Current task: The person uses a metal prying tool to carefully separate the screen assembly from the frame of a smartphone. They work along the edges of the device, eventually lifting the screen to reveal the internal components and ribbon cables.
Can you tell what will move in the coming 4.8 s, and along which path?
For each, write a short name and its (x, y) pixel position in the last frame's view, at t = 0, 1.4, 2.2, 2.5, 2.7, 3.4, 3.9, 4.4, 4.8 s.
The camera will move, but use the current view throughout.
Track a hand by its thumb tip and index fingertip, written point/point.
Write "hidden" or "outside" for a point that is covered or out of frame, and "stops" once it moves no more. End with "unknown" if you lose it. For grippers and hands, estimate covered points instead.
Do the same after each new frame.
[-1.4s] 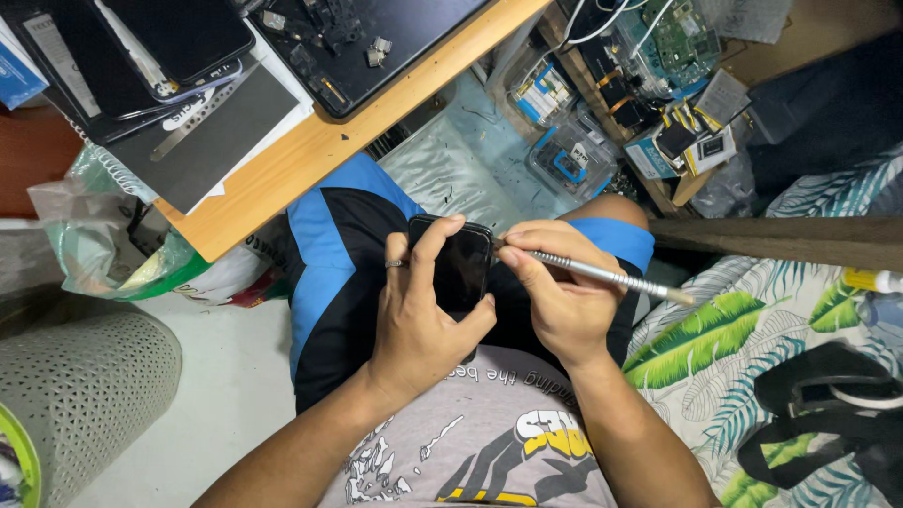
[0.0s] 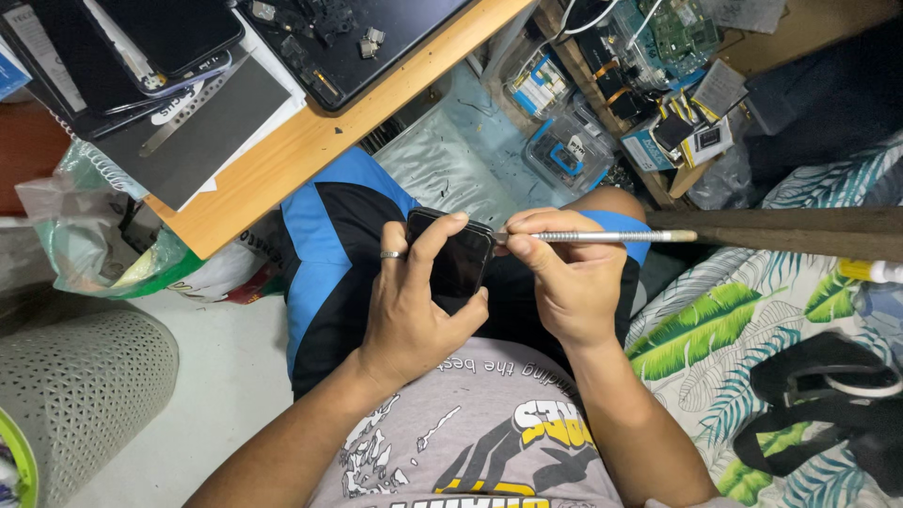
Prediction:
smartphone body frame: (453, 257) (455, 263) (453, 269) (453, 272) (455, 273) (458, 279) (459, 283) stops
silver metal prying tool: (595, 237) (588, 239) (596, 260) (597, 263) (598, 259) (600, 262) (601, 292) (602, 274) (602, 273)
left hand: (480, 292)/(455, 216) (472, 291)/(439, 198) (470, 294)/(442, 204) (469, 297)/(443, 207) (471, 297)/(447, 208) (472, 300)/(451, 213) (477, 310)/(458, 221) (478, 312)/(461, 222) (480, 316)/(463, 222)
right hand: (514, 243)/(519, 233) (515, 259)/(515, 248) (511, 274)/(515, 264) (510, 279)/(516, 270) (512, 278)/(518, 267) (511, 278)/(516, 269) (509, 290)/(520, 280) stops

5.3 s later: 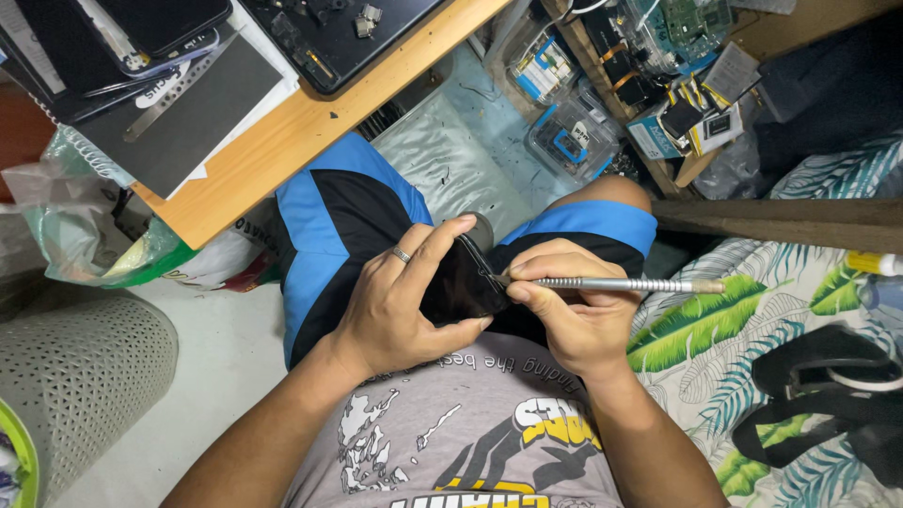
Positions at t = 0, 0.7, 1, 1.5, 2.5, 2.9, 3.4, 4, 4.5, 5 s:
smartphone body frame: (464, 281) (468, 279) (472, 281) (474, 282) (476, 278) (478, 279) (480, 279) (473, 221) (441, 214) (452, 181)
silver metal prying tool: (612, 284) (609, 307) (610, 300) (604, 256) (602, 208) (599, 184) (595, 183) (597, 205) (578, 209) (568, 287)
left hand: (483, 318)/(466, 215) (484, 310)/(469, 214) (486, 313)/(476, 218) (487, 319)/(477, 221) (486, 310)/(459, 231) (485, 311)/(467, 237) (487, 312)/(465, 235) (487, 258)/(458, 166) (480, 270)/(513, 174) (384, 217)/(342, 155)
right hand: (516, 288)/(524, 278) (510, 275)/(522, 267) (509, 270)/(522, 260) (515, 262)/(524, 251) (515, 233)/(520, 221) (519, 237)/(518, 226) (517, 235)/(517, 225) (552, 233)/(532, 199) (510, 229)/(504, 210) (512, 245)/(510, 229)

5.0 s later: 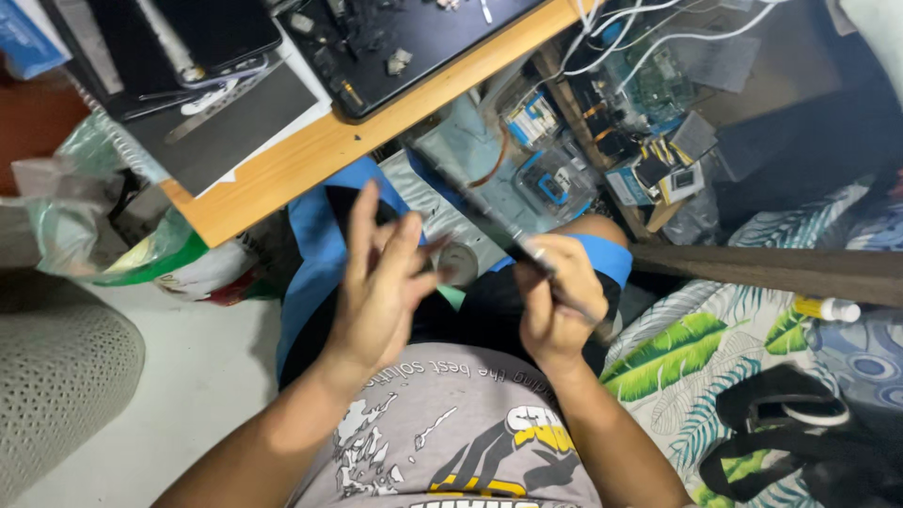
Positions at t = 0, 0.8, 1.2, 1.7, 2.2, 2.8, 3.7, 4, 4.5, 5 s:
smartphone body frame: (477, 205) (430, 218) (438, 269) (423, 297) (449, 316) (448, 327) stops
silver metal prying tool: (576, 303) (510, 302) (541, 325) (540, 274) (589, 291) (541, 324) (538, 328) (536, 328) (531, 331) (535, 324)
left hand: (421, 229)/(382, 175) (425, 243)/(378, 134) (276, 217)/(416, 179) (418, 232)/(477, 234) (449, 260)/(475, 229) (454, 261)/(470, 234) (455, 262)/(471, 235) stops
right hand: (526, 265)/(526, 250) (457, 307)/(498, 247) (495, 310)/(515, 227) (532, 274)/(527, 219) (535, 272)/(538, 256) (495, 295)/(505, 285) (489, 298)/(501, 286) (486, 300)/(499, 291) (486, 298)/(495, 292) (489, 293)/(498, 285)

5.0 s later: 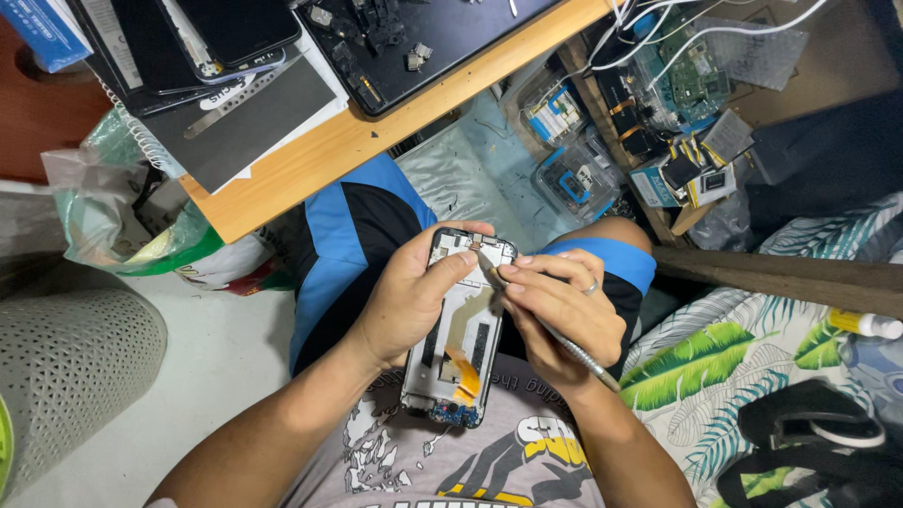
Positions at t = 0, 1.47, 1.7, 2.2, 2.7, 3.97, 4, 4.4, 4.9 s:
smartphone body frame: (457, 326) (449, 317) (450, 316) (448, 310) (438, 304) (444, 300) (444, 299) (436, 296) (431, 291)
silver metal prying tool: (550, 327) (512, 278) (502, 298) (498, 307) (572, 214) (565, 227) (565, 227) (604, 162) outside
left hand: (473, 256)/(493, 231) (462, 250)/(480, 230) (455, 254)/(476, 226) (455, 249)/(473, 216) (448, 239)/(459, 230) (449, 254)/(436, 168) (450, 254)/(434, 167) (444, 254)/(428, 179) (438, 242)/(432, 194)
right hand: (503, 293)/(512, 285) (477, 257)/(477, 232) (473, 251)/(476, 231) (476, 242)/(485, 227) (507, 217)/(515, 234) (506, 221)/(501, 228) (505, 222)/(501, 228) (529, 155)/(528, 158) outside

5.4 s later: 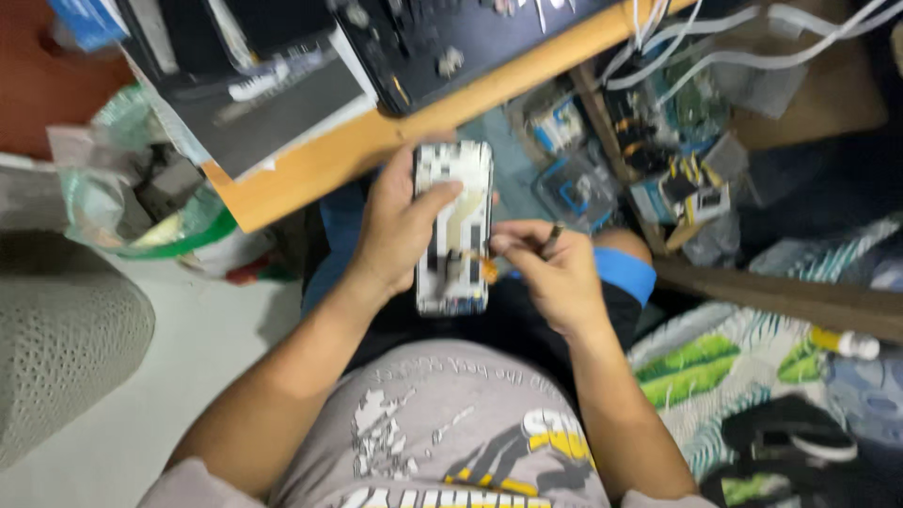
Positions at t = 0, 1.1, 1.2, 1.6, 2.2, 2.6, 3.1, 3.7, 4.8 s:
smartphone body frame: (453, 229) (457, 201) (455, 197) (467, 195) (473, 196) (459, 192) (471, 189) stops
silver metal prying tool: (549, 241) (501, 286) (518, 273) (525, 276) (510, 259) (629, 253) (591, 269) (568, 265) (574, 264)
left hand: (458, 187)/(455, 137) (413, 179)/(481, 173) (412, 172)/(480, 166) (425, 172)/(489, 165) (434, 175)/(492, 166) (419, 166)/(488, 160) (425, 162)/(497, 157) (432, 164)/(500, 159) (432, 164)/(499, 159)
right hand: (507, 239)/(498, 231) (471, 258)/(467, 242) (476, 264)/(473, 248) (478, 251)/(483, 243) (485, 244)/(480, 238) (567, 238)/(554, 251) (543, 267)/(545, 257) (521, 267)/(534, 253) (527, 265)/(540, 252)

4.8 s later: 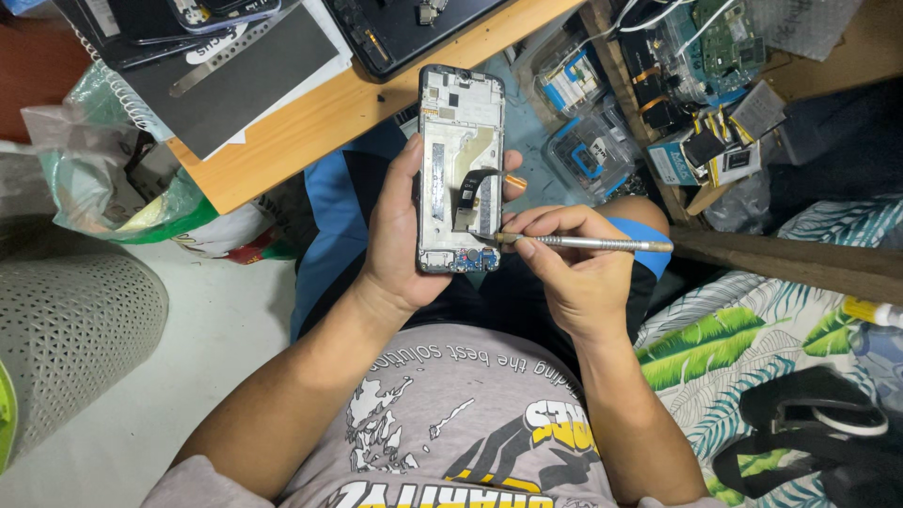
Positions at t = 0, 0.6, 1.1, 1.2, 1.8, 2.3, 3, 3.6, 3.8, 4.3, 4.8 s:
smartphone body frame: (460, 169) (461, 172) (462, 157) (467, 151) (479, 138) (505, 121) (518, 123) (527, 127) (516, 125) (519, 129) (510, 129)
phone screen panel: hidden hidden hidden hidden (430, 145) (440, 147) (437, 132) (449, 133) (449, 130) (444, 129) (439, 126)
silver metal prying tool: (573, 241) (573, 235) (610, 256) (568, 246) (557, 206) (558, 203) (528, 244) (531, 249) (554, 208) (551, 209) (548, 197)
left hand: (411, 138)/(486, 129) (417, 143)/(487, 137) (414, 129)/(483, 116) (419, 129)/(479, 110) (415, 141)/(470, 103) (396, 137)/(459, 112) (488, 198)/(459, 120) (478, 192)/(463, 129) (492, 189)/(467, 129) (466, 185)/(405, 103) (480, 195)/(480, 179)
right hand: (522, 244)/(536, 230) (522, 238)/(535, 227) (553, 244)/(561, 216) (495, 263)/(540, 201) (493, 242)/(512, 193) (555, 217)/(528, 182) (579, 200)/(535, 187) (587, 204)/(536, 192) (573, 215)/(536, 210) (563, 222)/(524, 196) (550, 225)/(521, 209)

